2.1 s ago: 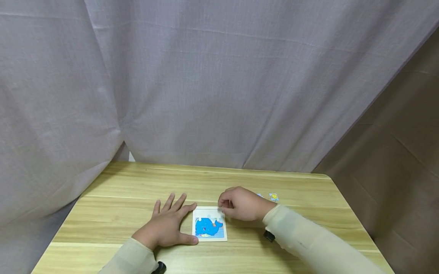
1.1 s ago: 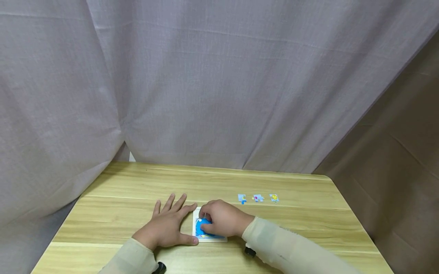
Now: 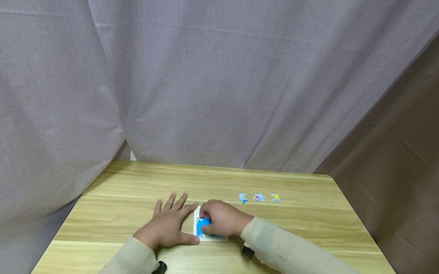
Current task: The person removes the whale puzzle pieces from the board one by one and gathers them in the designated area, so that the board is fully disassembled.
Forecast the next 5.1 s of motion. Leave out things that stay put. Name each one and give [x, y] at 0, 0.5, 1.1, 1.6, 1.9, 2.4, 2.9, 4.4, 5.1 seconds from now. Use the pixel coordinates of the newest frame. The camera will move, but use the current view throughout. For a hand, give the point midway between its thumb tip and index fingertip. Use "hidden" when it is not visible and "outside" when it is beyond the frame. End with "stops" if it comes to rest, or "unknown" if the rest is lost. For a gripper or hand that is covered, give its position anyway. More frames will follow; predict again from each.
blue whale forehead puzzle piece: [201, 222] [202, 222] [202, 226] [205, 222] [210, 217] [223, 213] [240, 208] [245, 216] [245, 217]
right hand: [210, 223] [211, 223] [212, 226] [213, 220] [217, 212] [232, 206] [251, 205] [257, 215] [257, 215]

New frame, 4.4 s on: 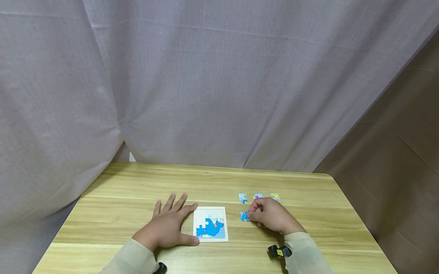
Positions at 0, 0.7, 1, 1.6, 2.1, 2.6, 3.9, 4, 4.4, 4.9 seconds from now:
right hand: [256, 215] [257, 214] [254, 212] [237, 214] [223, 218] [218, 223] stops

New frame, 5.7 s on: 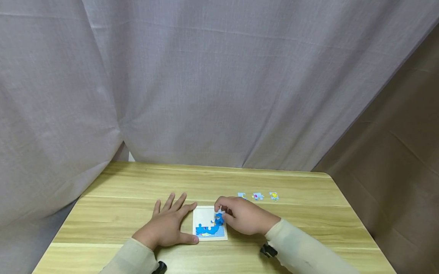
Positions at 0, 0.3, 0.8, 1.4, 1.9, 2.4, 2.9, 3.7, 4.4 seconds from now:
blue whale back puzzle piece: [219, 218] [232, 212] [251, 206] [264, 211] stops
right hand: [226, 212] [237, 205] [259, 201] [271, 205] [270, 209] [271, 210] [270, 211] [269, 207] [250, 209]

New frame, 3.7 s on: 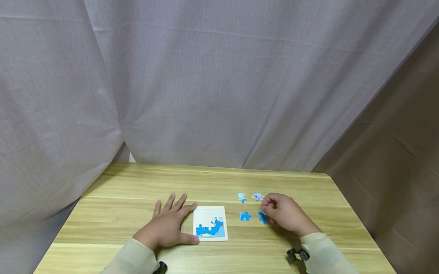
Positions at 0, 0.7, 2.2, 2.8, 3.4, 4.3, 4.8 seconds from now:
whale tail puzzle piece: [219, 222] [219, 222] [219, 222] [220, 223] [219, 224] [221, 216] [238, 202]
right hand: [269, 208] [250, 209] [226, 222] [228, 224] [227, 225] [227, 217] [244, 200]

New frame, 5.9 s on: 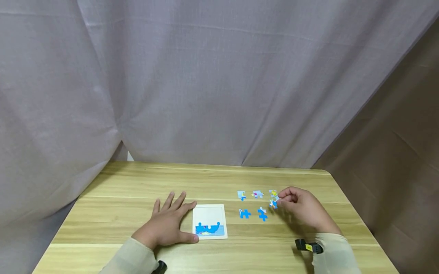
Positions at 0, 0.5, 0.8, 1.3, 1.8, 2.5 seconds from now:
whale tail puzzle piece: [274, 202] [279, 213] stops
right hand: [284, 199] [288, 210] [286, 208] [287, 210] [286, 211] [283, 204]

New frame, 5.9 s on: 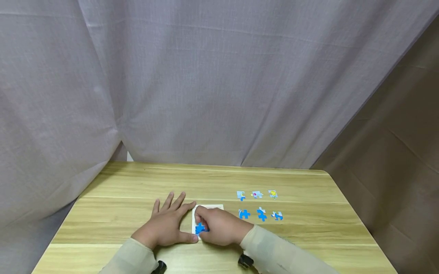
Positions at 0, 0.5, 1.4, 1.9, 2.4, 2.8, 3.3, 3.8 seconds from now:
blue whale chin corner puzzle piece: [200, 228] [199, 234] [210, 222] [241, 206] [251, 224] [246, 231] stops
right hand: [208, 228] [207, 234] [217, 219] [248, 204] [257, 218] [255, 226] stops

